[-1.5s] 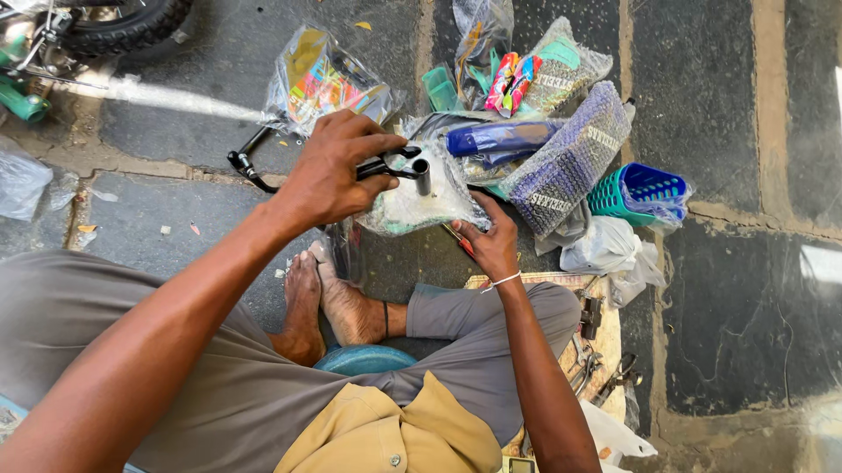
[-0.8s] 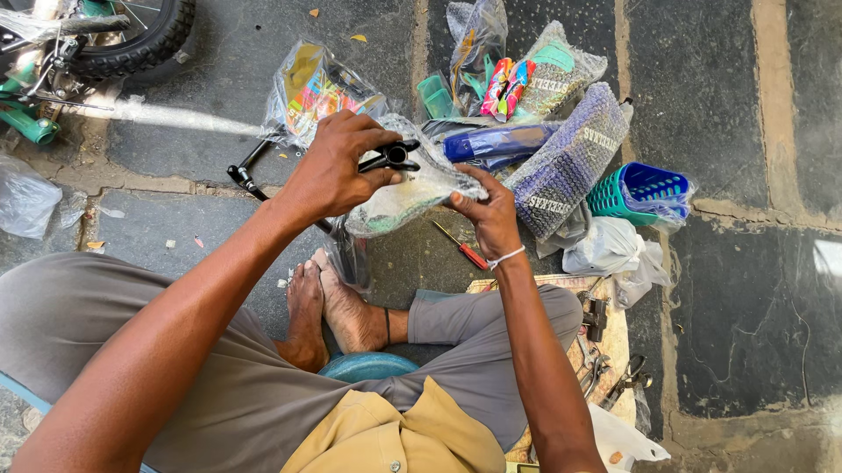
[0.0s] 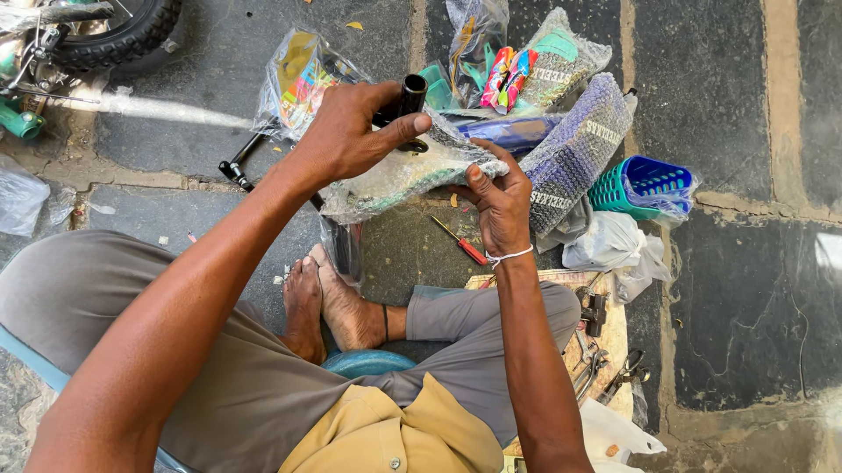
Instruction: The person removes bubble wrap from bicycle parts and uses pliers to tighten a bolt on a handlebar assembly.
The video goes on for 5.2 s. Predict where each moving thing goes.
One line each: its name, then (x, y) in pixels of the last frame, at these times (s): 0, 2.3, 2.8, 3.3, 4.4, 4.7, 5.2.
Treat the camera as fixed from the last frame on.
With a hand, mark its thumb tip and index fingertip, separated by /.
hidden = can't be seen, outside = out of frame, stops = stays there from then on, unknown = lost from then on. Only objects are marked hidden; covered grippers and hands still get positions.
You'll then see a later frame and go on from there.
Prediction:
bubble-wrapped bicycle saddle with black seat post: (401, 168) hidden hidden hidden (420, 222) (417, 162) (431, 150)
silver water-pump pliers: hidden (581, 354) (580, 358) (680, 336) (458, 313) (421, 359) (413, 384)
right hand: (473, 167)/(472, 141) (555, 372)/(577, 380) (559, 373)/(576, 377) (657, 345)/(629, 333) (448, 372)/(424, 352) (433, 395)/(397, 386) (415, 458)/(379, 401)

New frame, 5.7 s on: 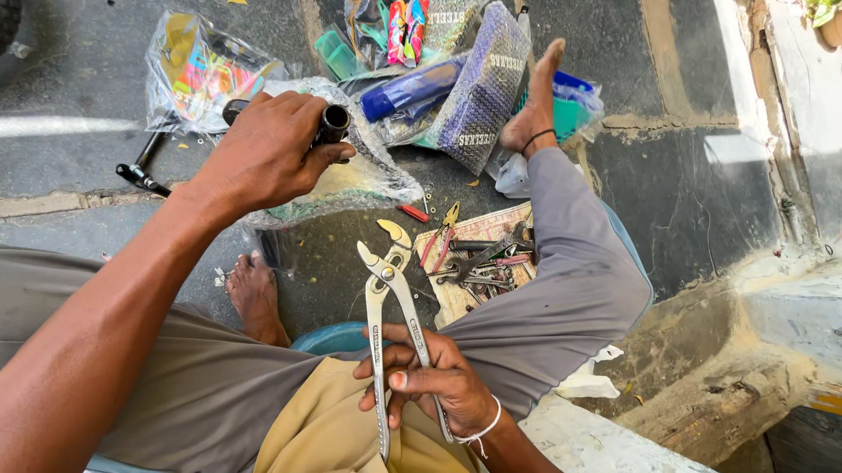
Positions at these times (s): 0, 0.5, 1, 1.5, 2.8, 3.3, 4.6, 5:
bubble-wrapped bicycle saddle with black seat post: (335, 168) (329, 176) (324, 166) (320, 175) (321, 152) (324, 159) (325, 161) (309, 141)
silver water-pump pliers: (397, 322) (392, 311) (387, 312) (393, 273) (397, 178) (392, 200) (384, 187) (365, 214)
left hand: (350, 156)/(321, 129) (339, 169)/(312, 149) (324, 153)/(294, 133) (321, 175)/(298, 152) (320, 213)/(326, 171) (317, 224)/(329, 179) (325, 207)/(317, 176) (298, 139)/(276, 127)
right hand: (400, 376)/(369, 334) (393, 358)/(361, 317) (385, 362)/(351, 323) (392, 327)/(373, 274) (414, 258)/(378, 257) (397, 283)/(412, 310) (379, 288)/(391, 301) (355, 244)/(368, 261)

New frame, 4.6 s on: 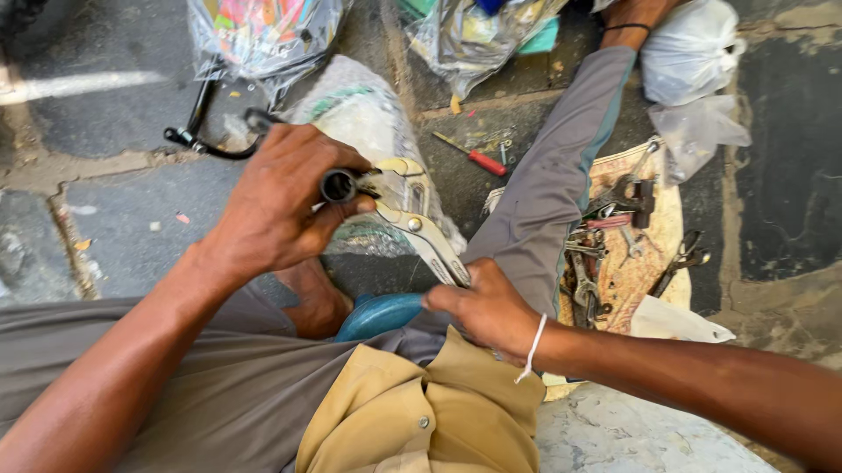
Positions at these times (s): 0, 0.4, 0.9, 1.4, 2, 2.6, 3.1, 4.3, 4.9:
bubble-wrapped bicycle saddle with black seat post: (368, 145) (349, 116) (365, 132) (374, 158) (384, 199) (390, 199) (390, 203) (390, 203) (380, 167)
silver water-pump pliers: (428, 236) (428, 199) (425, 226) stops
silver bolt: (503, 152) (503, 152) (495, 150) (452, 78) (366, 132) (373, 168) (375, 171) (377, 177) (365, 144)
left hand: (368, 204)/(357, 166) (333, 117)/(307, 98) (347, 148)/(326, 111) (369, 178)/(351, 138) (382, 212)/(366, 169) (381, 214)/(374, 166) (383, 219)/(371, 170) (381, 226)/(373, 175) (367, 196)/(358, 146)
right hand: (432, 293)/(444, 309) (416, 207)/(430, 225) (496, 161)/(501, 157) (464, 107)/(465, 64) (377, 140)/(368, 117) (382, 156)/(373, 151) (387, 159)/(378, 152) (388, 172)/(383, 163) (538, 64)/(534, 52)

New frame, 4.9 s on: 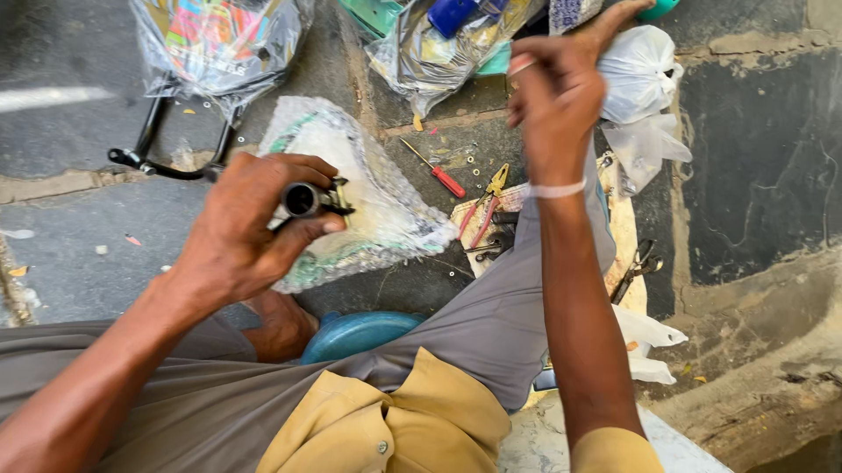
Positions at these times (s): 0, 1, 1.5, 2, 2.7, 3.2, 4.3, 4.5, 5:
bubble-wrapped bicycle saddle with black seat post: (355, 204) (351, 179) (352, 174) (338, 172) (328, 214) (315, 238) stops
silver bolt: (339, 196) (331, 156) (333, 149) (323, 148) (334, 167) (341, 183) stops
small metal nut: hidden hidden hidden hidden (379, 190) (351, 185) (357, 186) (358, 177) (358, 185)
left hand: (342, 233)/(331, 184) (331, 159)/(301, 141) (336, 152)/(295, 150) (326, 147)/(283, 148) (333, 146)/(295, 140) (340, 159)/(299, 147) stops
right hand: (508, 93)/(504, 81) (466, 170)/(473, 165) (493, 181)/(491, 172) (483, 189)/(484, 176) (389, 194)/(395, 178) (346, 193)/(353, 175) (345, 195)/(363, 181) (348, 186)/(367, 181) (351, 194)/(368, 188)

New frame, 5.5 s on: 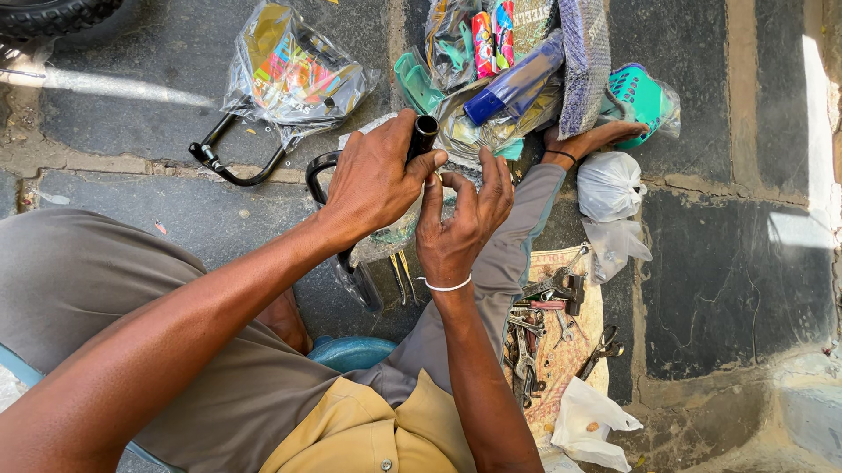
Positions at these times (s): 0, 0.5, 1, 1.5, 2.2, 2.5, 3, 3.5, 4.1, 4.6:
bubble-wrapped bicycle saddle with black seat post: (404, 210) (402, 212) (404, 207) (407, 207) (413, 196) (414, 195) (413, 194) (406, 201) (397, 205) (397, 206)
small metal nut: (438, 175) (438, 174) (437, 177) (429, 177) (425, 170) (425, 171) (426, 170) (427, 169) (431, 162) (418, 166)
left hand: (446, 155)/(410, 145) (445, 156)/(410, 143) (444, 156)/(411, 139) (441, 156)/(405, 142) (435, 153)/(401, 136) (432, 155)/(402, 144) (433, 152)/(396, 155) stops
right hand: (431, 176)/(443, 181) (432, 175)/(438, 182) (451, 188)/(459, 169) (438, 195)/(448, 175) (463, 189)/(456, 192) (467, 188)/(454, 179) (466, 186)/(456, 176) (446, 185)/(462, 175) (429, 167)/(434, 178) (428, 172)/(434, 178)

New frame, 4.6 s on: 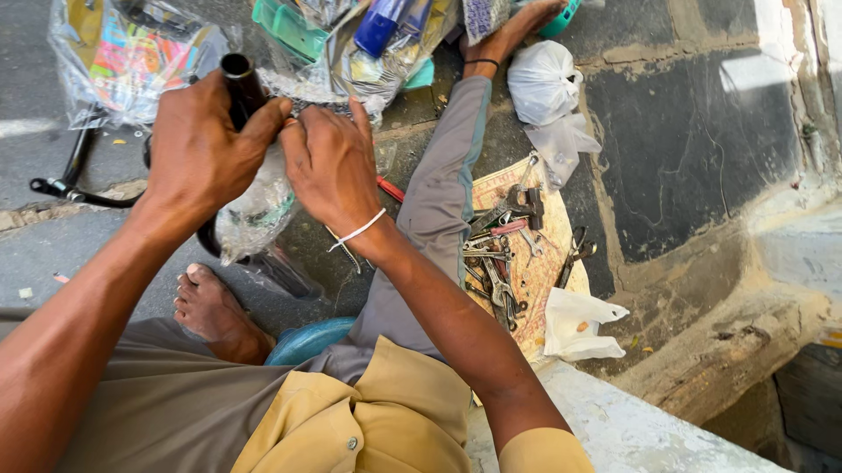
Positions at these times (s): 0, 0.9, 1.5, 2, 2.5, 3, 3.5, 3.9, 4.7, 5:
bubble-wrapped bicycle saddle with black seat post: (270, 177) (257, 160) (279, 167) (274, 196) (260, 204) (265, 209) (255, 203) (262, 199) stops
silver bolt: hidden (258, 142) (276, 149) hidden hidden hidden hidden hidden hidden hidden
small metal nut: (276, 123) (256, 139) hidden hidden hidden hidden hidden hidden hidden hidden
silver ring spanner: hidden (510, 228) (527, 247) (469, 189) (302, 71) (371, 100) (381, 105) (360, 151) (382, 104) (356, 120)
left hand: (288, 105)/(247, 113) (246, 115)/(229, 110) (272, 131)/(244, 135) (283, 137)/(245, 138) (273, 135)/(242, 127) (280, 142)/(247, 137) (274, 133)/(241, 126) (279, 135)/(245, 128) stops
right hand: (288, 128)/(304, 132) (505, 218)/(506, 214) (522, 239)/(522, 251) (470, 186)/(468, 172) (304, 155)/(302, 131) (329, 164)/(330, 147) (327, 165)/(338, 151) (323, 154)/(321, 140) (326, 173)/(336, 150) (323, 153)/(319, 142)

